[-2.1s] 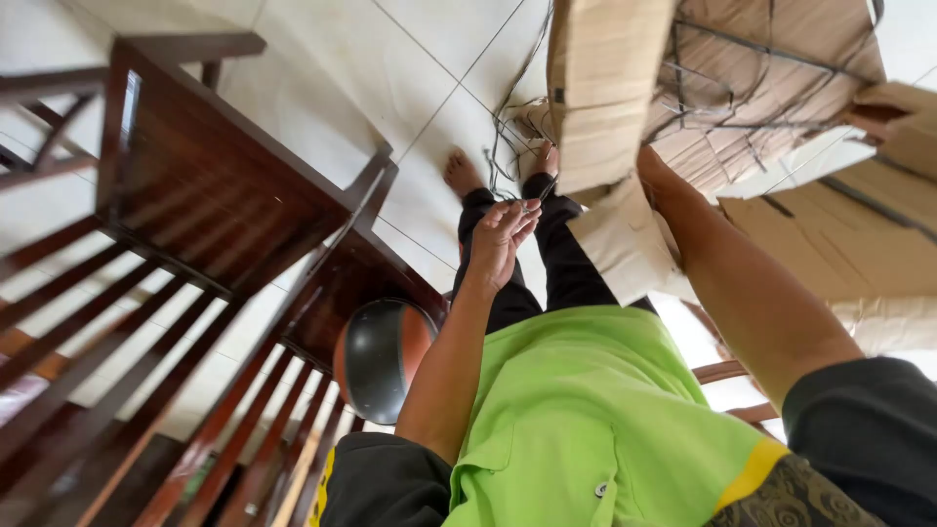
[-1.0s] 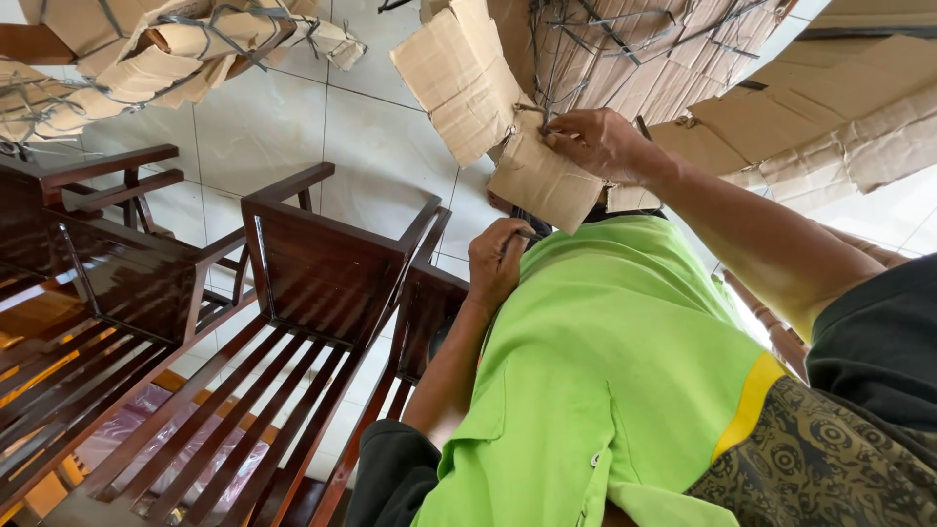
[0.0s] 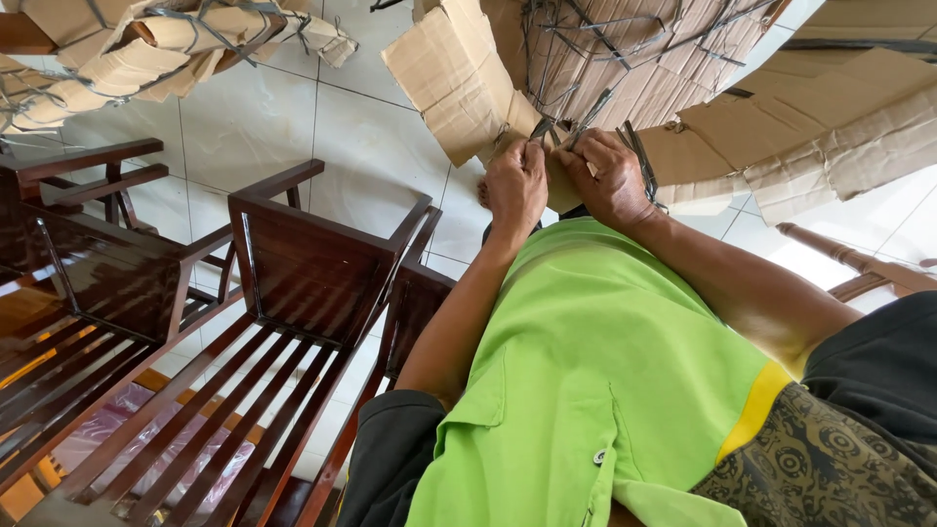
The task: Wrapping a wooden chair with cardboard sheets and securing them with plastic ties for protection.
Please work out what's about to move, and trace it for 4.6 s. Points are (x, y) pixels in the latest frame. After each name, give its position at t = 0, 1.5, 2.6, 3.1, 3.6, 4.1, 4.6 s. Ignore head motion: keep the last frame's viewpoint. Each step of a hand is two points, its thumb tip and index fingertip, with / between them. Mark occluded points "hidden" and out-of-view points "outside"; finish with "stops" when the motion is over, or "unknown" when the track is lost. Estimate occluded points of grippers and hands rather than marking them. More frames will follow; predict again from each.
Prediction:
dark grey plastic tie: (542, 132) (563, 127) (545, 159) (538, 149) (520, 157) (522, 143) (512, 133)
left hand: (530, 141)/(542, 156) (554, 151)/(559, 153) (543, 159)/(544, 177) (541, 157)/(535, 175) (557, 146)/(552, 163) (537, 144)/(546, 158) (532, 138)/(539, 161)
right hand: (558, 148)/(572, 161) (572, 119)/(565, 140) (529, 156)/(542, 184) (524, 143)/(532, 175) (547, 137)/(551, 139) (571, 143)/(582, 151) (552, 156)/(539, 133)

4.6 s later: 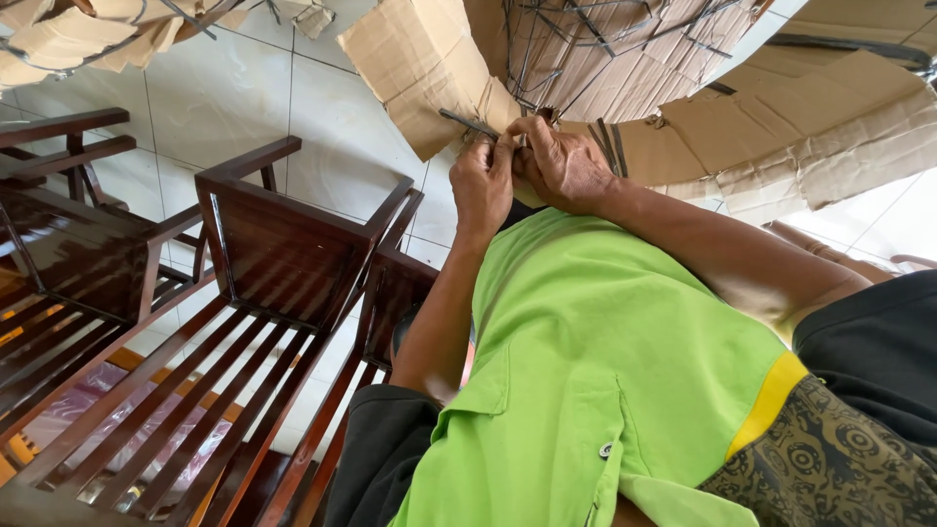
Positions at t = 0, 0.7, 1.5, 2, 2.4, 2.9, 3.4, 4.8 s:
dark grey plastic tie: (483, 129) (480, 129) (500, 154) (510, 175) (509, 173) stops
left hand: (504, 136)/(511, 159) (483, 128)/(487, 141) (529, 175)/(502, 181) (509, 191)/(503, 204) (499, 203)/(484, 219) (515, 188)/(504, 197) (503, 206)/(489, 219) (511, 188)/(505, 215)
right hand: (525, 154)/(512, 130) (515, 162)/(506, 159) (511, 164)/(514, 173) (509, 157)/(522, 154) (521, 136)/(535, 137) stops

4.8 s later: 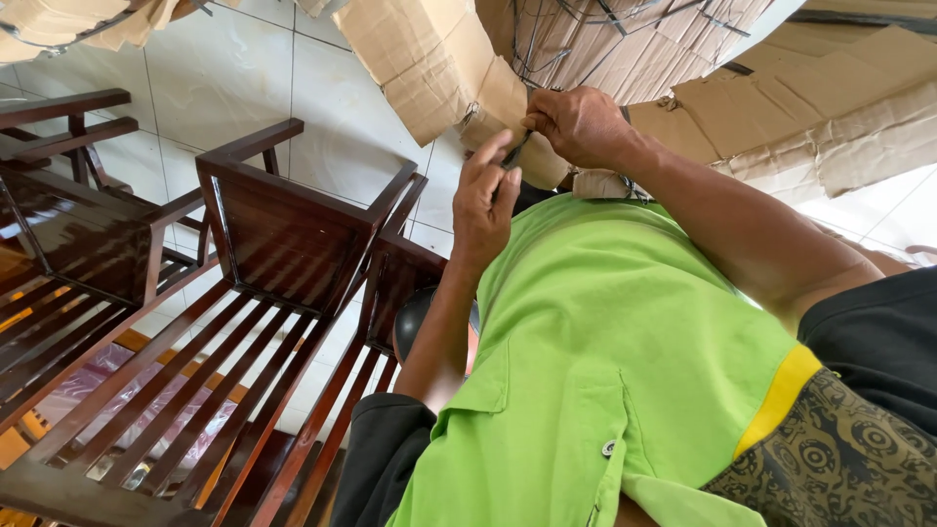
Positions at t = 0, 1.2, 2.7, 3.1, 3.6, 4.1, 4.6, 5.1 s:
dark grey plastic tie: (515, 149) (520, 144) (517, 126) (520, 123) (512, 112) (511, 108) (513, 126) (510, 126)
left hand: (512, 171)/(505, 199) (542, 145)/(540, 137) (526, 127)/(525, 124) (517, 119)/(515, 119) (514, 124)/(492, 101) (514, 143)/(498, 99) (509, 139)/(492, 101) (499, 134)/(506, 131)
right hand: (526, 118)/(538, 122) (524, 121)/(523, 113) (533, 132)/(528, 121) (516, 133)/(524, 126) (512, 122)/(525, 129) (515, 118)/(527, 116) (520, 127)/(512, 122) (520, 128)/(513, 127)

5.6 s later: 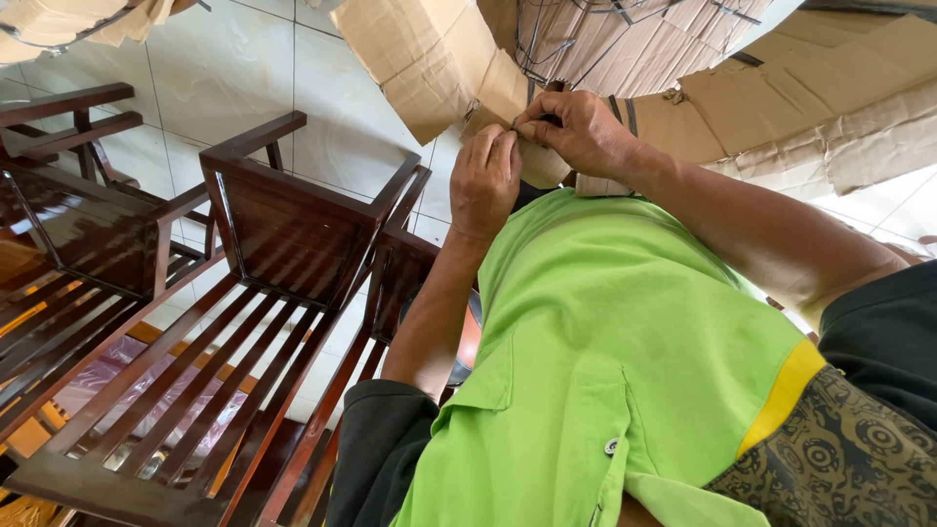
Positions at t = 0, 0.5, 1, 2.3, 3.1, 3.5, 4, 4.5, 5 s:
creased brown cardboard sheet: (451, 82) (451, 82) (483, 65) (477, 26) (467, 20) (471, 28) (465, 39) (446, 66) (446, 66)
left hand: (509, 136)/(511, 133) (498, 149)/(500, 151) (476, 57)/(395, 15) outside/(409, 17) outside/(414, 18) outside/(408, 14) outside/(392, 16) (643, 9)/outside outside/(359, 40)
right hand: (522, 127)/(520, 128) (528, 117)/(541, 125) (575, 64)/(574, 71) outside outside outside outside outside outside

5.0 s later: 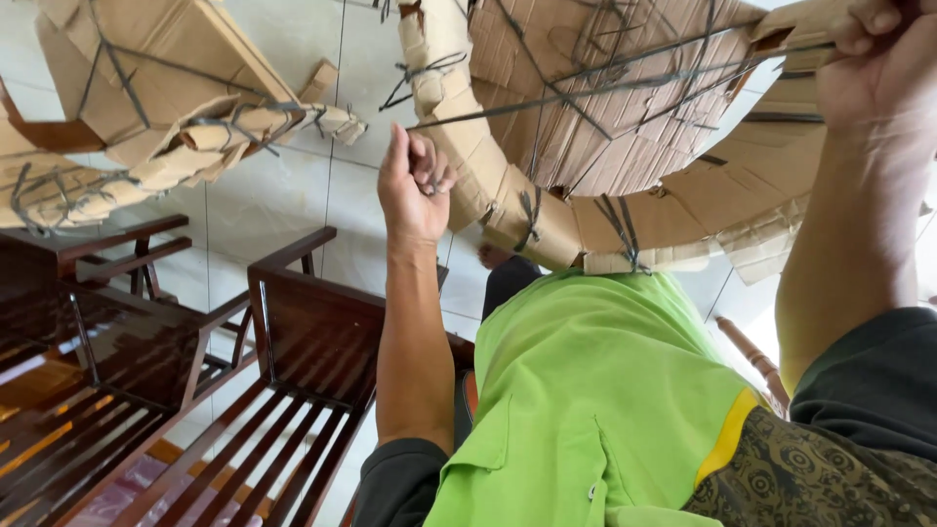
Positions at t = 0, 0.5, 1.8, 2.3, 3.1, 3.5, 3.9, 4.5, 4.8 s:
creased brown cardboard sheet: (476, 179) (476, 179) (459, 169) (468, 151) (460, 173) (476, 176) (514, 182) (513, 186) (500, 187)
dark grey plastic tie: (600, 91) (499, 197) (415, 226) (469, 181) (440, 180) (462, 201) (514, 218) (523, 204) (526, 225)
small metal blade: hidden hidden hidden hidden (412, 231) (412, 254) (428, 257) (419, 241) (418, 243)
left hand: (405, 128)/(424, 161) (500, 202)/(497, 243) (370, 258)/(379, 284) (420, 203)/(423, 198) (399, 186)/(429, 193) (406, 215)/(426, 215) (424, 207)/(436, 208) (442, 140)/(448, 152) (431, 169)/(436, 183)
right hand: outside (523, 188)/(504, 129) (455, 177)/(480, 140) (462, 185)/(485, 142) (456, 98)/(450, 130) (415, 86)/(430, 131) (434, 118)/(455, 157) (453, 101)/(468, 143) (469, 107)/(477, 149)

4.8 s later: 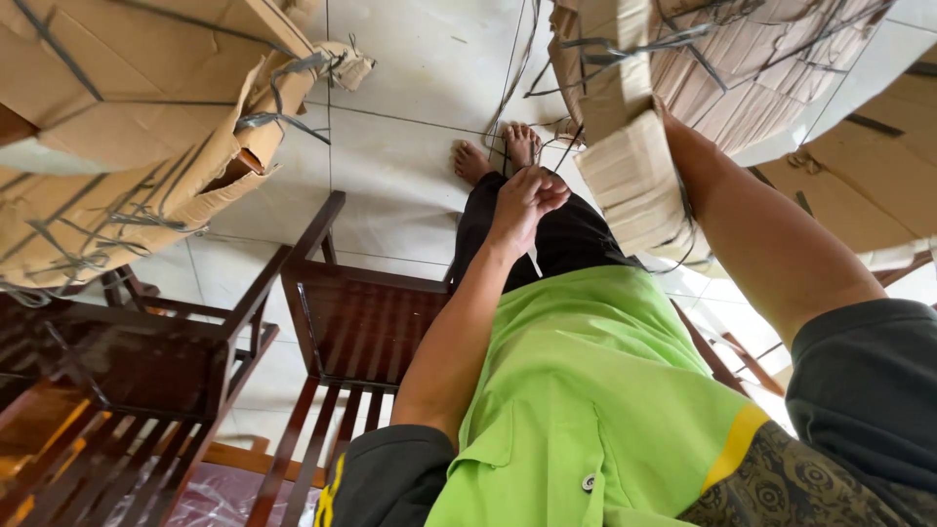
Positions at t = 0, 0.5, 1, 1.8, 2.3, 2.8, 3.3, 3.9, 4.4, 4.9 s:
creased brown cardboard sheet: (641, 190) (624, 176) (627, 150) (650, 199) (654, 210) (654, 207) (652, 198) (655, 207) (657, 220) (657, 204)
dark grey plastic tie: (685, 242) (553, 204) (652, 141) (692, 167) (697, 161) (684, 167) (677, 153) (667, 158) (653, 188) (644, 193)
left hand: (541, 166)/(548, 183) (563, 234)/(568, 258) (656, 185)/(652, 182) (687, 161)/(694, 162) (699, 166)/(684, 167) (686, 167)/(667, 174) (663, 154)/(668, 151) (675, 154)/(673, 165) (666, 143)/(655, 169) (678, 216)/(649, 195)
right hand: (610, 91)/(599, 138) (639, 172)/(634, 136) (641, 190)/(665, 138) (684, 189)/(686, 190) (731, 171)/(716, 167) (705, 166)/(703, 161) (717, 131)/(713, 150) (705, 166)/(707, 166) (653, 198)/(652, 183) (645, 181)/(643, 186)

